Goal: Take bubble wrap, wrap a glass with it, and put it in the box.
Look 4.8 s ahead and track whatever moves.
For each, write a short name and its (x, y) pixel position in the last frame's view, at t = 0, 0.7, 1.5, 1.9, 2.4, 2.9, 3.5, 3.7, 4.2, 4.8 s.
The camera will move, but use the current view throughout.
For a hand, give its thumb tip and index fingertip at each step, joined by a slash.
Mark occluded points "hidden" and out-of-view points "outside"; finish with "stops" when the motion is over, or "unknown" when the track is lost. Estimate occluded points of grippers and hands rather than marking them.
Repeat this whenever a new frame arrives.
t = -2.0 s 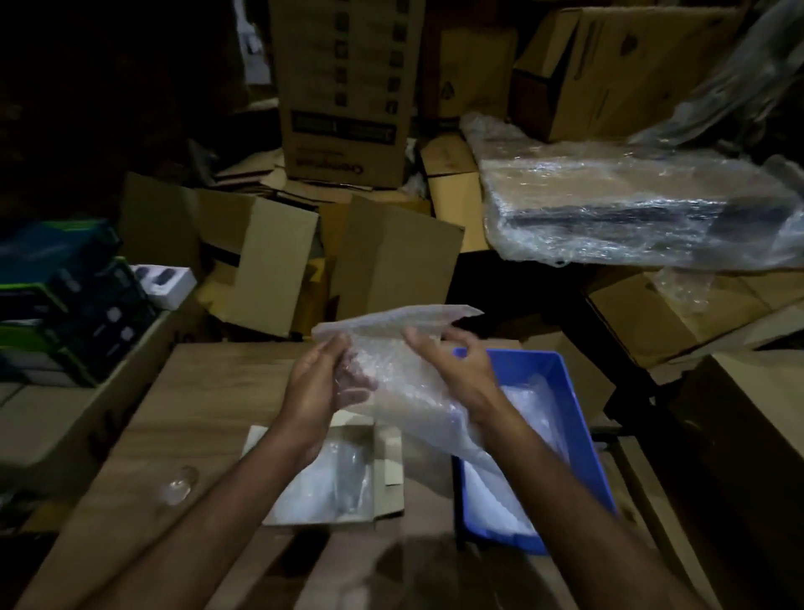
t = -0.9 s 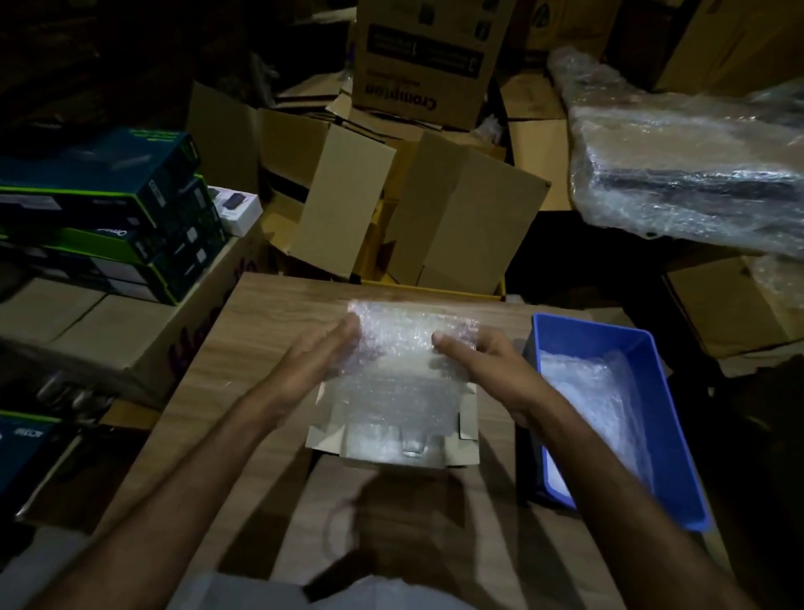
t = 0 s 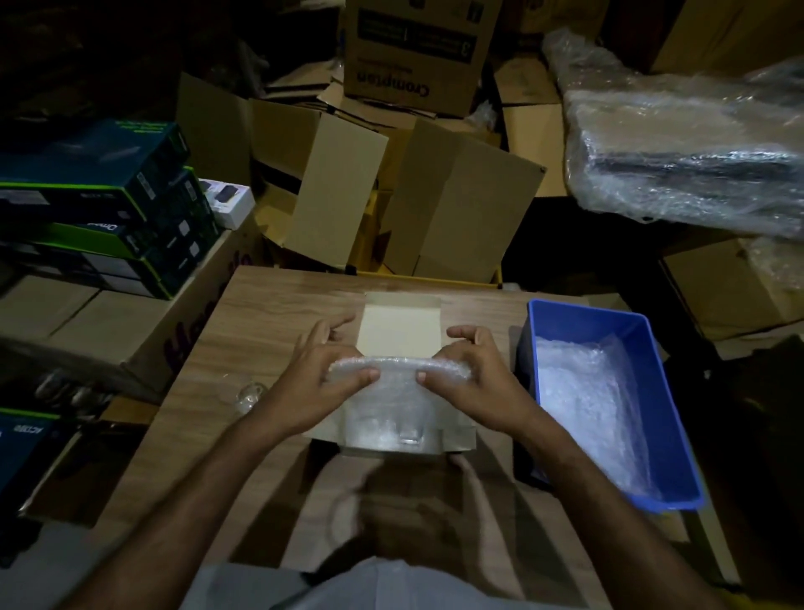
bubble wrap sheet: (397, 390) (395, 393) (390, 402) (386, 394) (378, 409) (327, 398) (265, 373) (241, 364) (234, 367) (332, 373)
small clear drinking glass: (246, 395) (246, 395) (246, 395) (246, 395) (246, 395) (246, 395) (238, 395) (247, 403) (249, 395) (343, 384)
left hand: (378, 374)/(379, 365) (366, 380)/(351, 327) (368, 412)/(376, 390) (372, 391)/(367, 369) (357, 401)/(361, 379) (312, 395)/(310, 367) (228, 409)/(209, 362) (253, 419)/(228, 375) (248, 388)/(242, 353) (352, 396)/(346, 361)
right hand: (421, 374)/(427, 367) (423, 397)/(437, 325) (409, 377)/(413, 358) (398, 391)/(403, 374) (397, 386)/(390, 392) (343, 397)/(341, 373) (276, 375)/(276, 362) (253, 368)/(261, 349) (238, 379)/(228, 365) (351, 378)/(342, 375)

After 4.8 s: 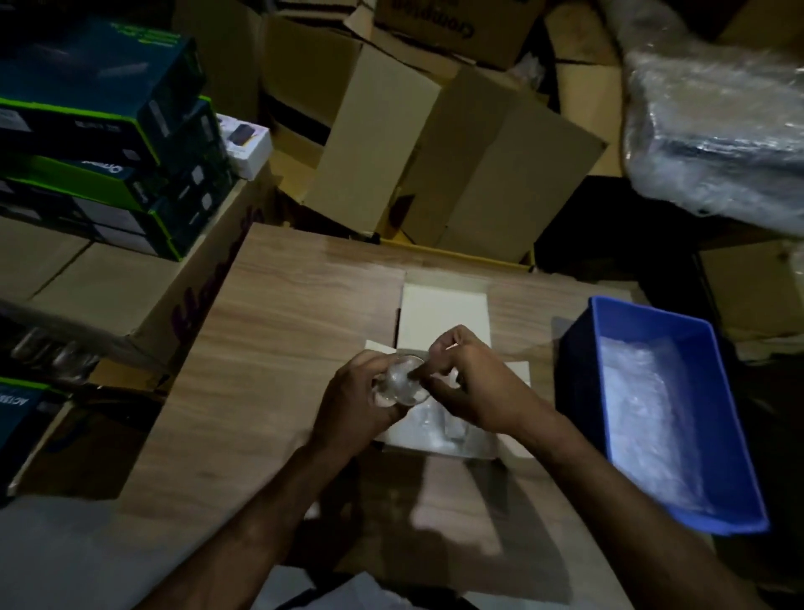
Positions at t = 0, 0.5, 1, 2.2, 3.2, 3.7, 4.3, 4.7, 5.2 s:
bubble wrap sheet: (404, 379) (440, 396) (434, 405) (477, 409) (477, 409) (477, 409) (477, 409) hidden hidden
small clear drinking glass: (398, 381) (432, 398) (428, 409) (460, 405) stops
bubble wrap sheet: hidden hidden hidden (647, 413) (647, 413) (659, 417) (723, 382) (615, 377) (491, 396)
left hand: (421, 402)/(410, 359) (442, 425)/(439, 374) (421, 419)/(428, 399) (471, 409)/(464, 366) (624, 410)/(628, 366) (630, 440)/(643, 380) (646, 370)/(678, 334) (563, 345)/(587, 348) (425, 325)/(444, 346)
right hand: (424, 384)/(413, 379) (449, 398)/(459, 399) (464, 413)/(466, 393) (496, 415)/(504, 370) (656, 452)/(631, 428) (696, 431)/(682, 403) (778, 433)/(790, 386) (696, 407)/(664, 379) (583, 372)/(516, 373)

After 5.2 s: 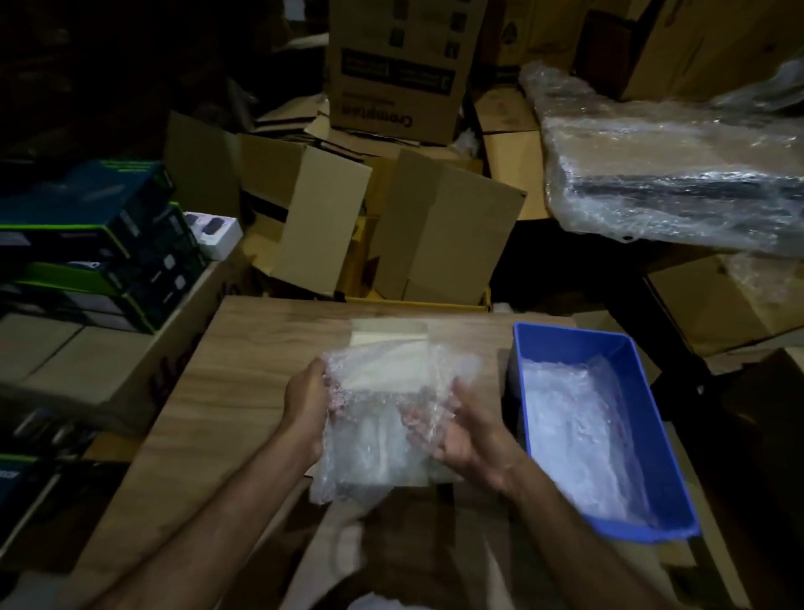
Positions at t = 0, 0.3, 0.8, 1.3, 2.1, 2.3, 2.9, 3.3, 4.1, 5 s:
bubble wrap sheet: (387, 415) (365, 444) (371, 442) (376, 440) (357, 444) (364, 452) (361, 454) (356, 457) (398, 429) (398, 432)
left hand: (327, 359)/(345, 375) (307, 396)/(317, 406) (330, 429)/(329, 417) (340, 455)/(360, 421) (334, 441)/(334, 428) (328, 431)/(341, 422) (324, 439)/(333, 431) (331, 440)/(345, 441) (377, 414)/(377, 416) (364, 423)/(378, 414)
right hand: (441, 380)/(413, 393) (409, 407)/(444, 388) (412, 423)/(414, 423) (397, 358)/(384, 378) (369, 448)/(368, 436) (382, 426)/(381, 418) (373, 463)/(383, 432) (378, 453)/(375, 450) (377, 463)/(376, 453) (392, 453)/(395, 429)

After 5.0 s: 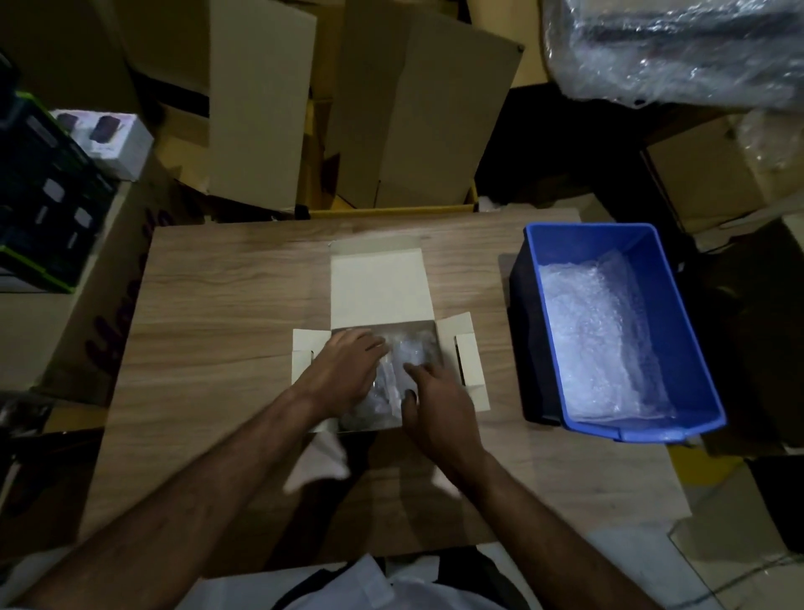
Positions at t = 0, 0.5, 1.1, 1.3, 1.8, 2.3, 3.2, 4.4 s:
bubble wrap sheet: (404, 365) (387, 366) stops
bubble wrap sheet: (601, 340) (601, 340) (601, 340) (601, 340) (601, 340) (601, 340) (614, 345) (444, 366)
left hand: (369, 365)/(380, 351) (490, 371)/(490, 331) (572, 352)/(569, 307) (569, 352)/(570, 308) (573, 354)/(573, 304) (584, 355)/(590, 340) (586, 370)/(573, 308) (364, 307)/(377, 314)
right hand: (407, 394)/(405, 367) (542, 369)/(552, 322) (598, 371)/(589, 360) (603, 369)/(588, 362) (622, 363)/(614, 356) (626, 379)/(608, 349) (640, 352)/(635, 349) (569, 319)/(468, 321)

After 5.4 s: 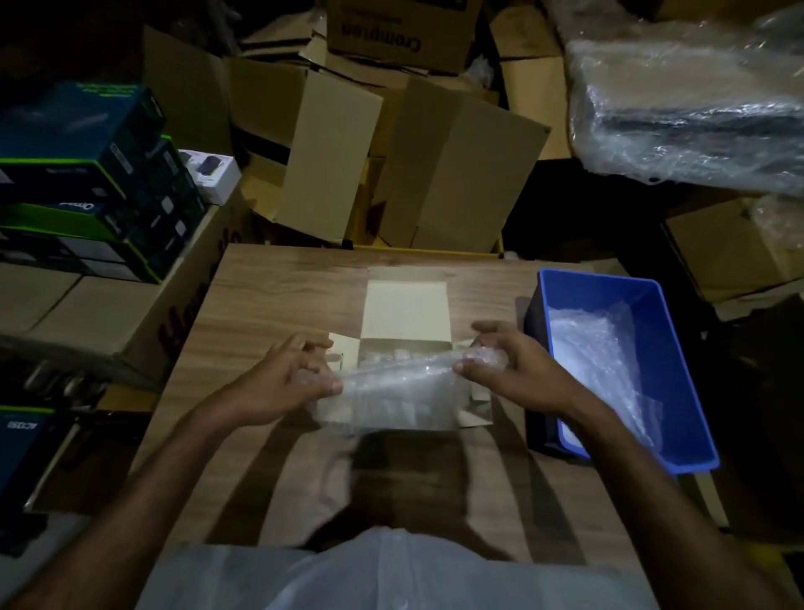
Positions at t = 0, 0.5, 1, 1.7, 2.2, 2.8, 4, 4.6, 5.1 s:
bubble wrap sheet: (402, 384) (415, 378) (404, 386) (404, 420) (393, 405) (408, 374) hidden (422, 382) (422, 382)
left hand: (340, 390)/(338, 389) (397, 362)/(397, 354) (388, 404)/(391, 362) (357, 380)/(383, 387) (373, 390)/(386, 388) (392, 358)/(400, 356) (451, 383)/(459, 352) (567, 391)/(568, 354) (575, 403)/(582, 345)
right hand: (456, 367)/(463, 363) (502, 324)/(434, 339) (427, 406)/(424, 357) (431, 399)/(419, 399) (421, 407)/(413, 397) (402, 406)/(401, 394) (497, 386)/(502, 352) (611, 431)/(592, 400) (633, 388)/(621, 367)

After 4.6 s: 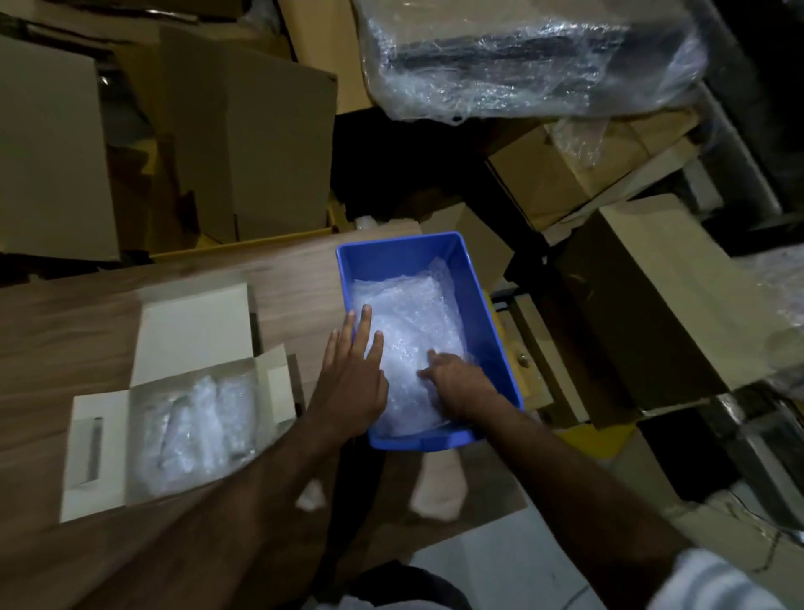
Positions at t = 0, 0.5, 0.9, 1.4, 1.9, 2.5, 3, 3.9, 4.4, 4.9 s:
bubble wrap sheet: (408, 346) (414, 359) (418, 374) (408, 374) (336, 363) (171, 433) (125, 475) (72, 503) (101, 498) (108, 505)
left hand: (380, 379)/(379, 336) (387, 391)/(385, 326) (378, 358)/(395, 318) (384, 361)/(382, 320) (302, 342)/(324, 319) (59, 381)/(89, 404) (0, 446)/outside (49, 511)/(86, 474) (55, 513)/(26, 419) (40, 493)/(63, 470)
right hand: (439, 400)/(421, 372) (440, 357)/(431, 336) (450, 365)/(444, 360) (436, 369)/(425, 353) (431, 359)/(410, 338) (217, 396)/(239, 361) (219, 440)/(216, 394) (99, 368)/(108, 385) (123, 494)/(163, 370) (138, 456)/(149, 436)

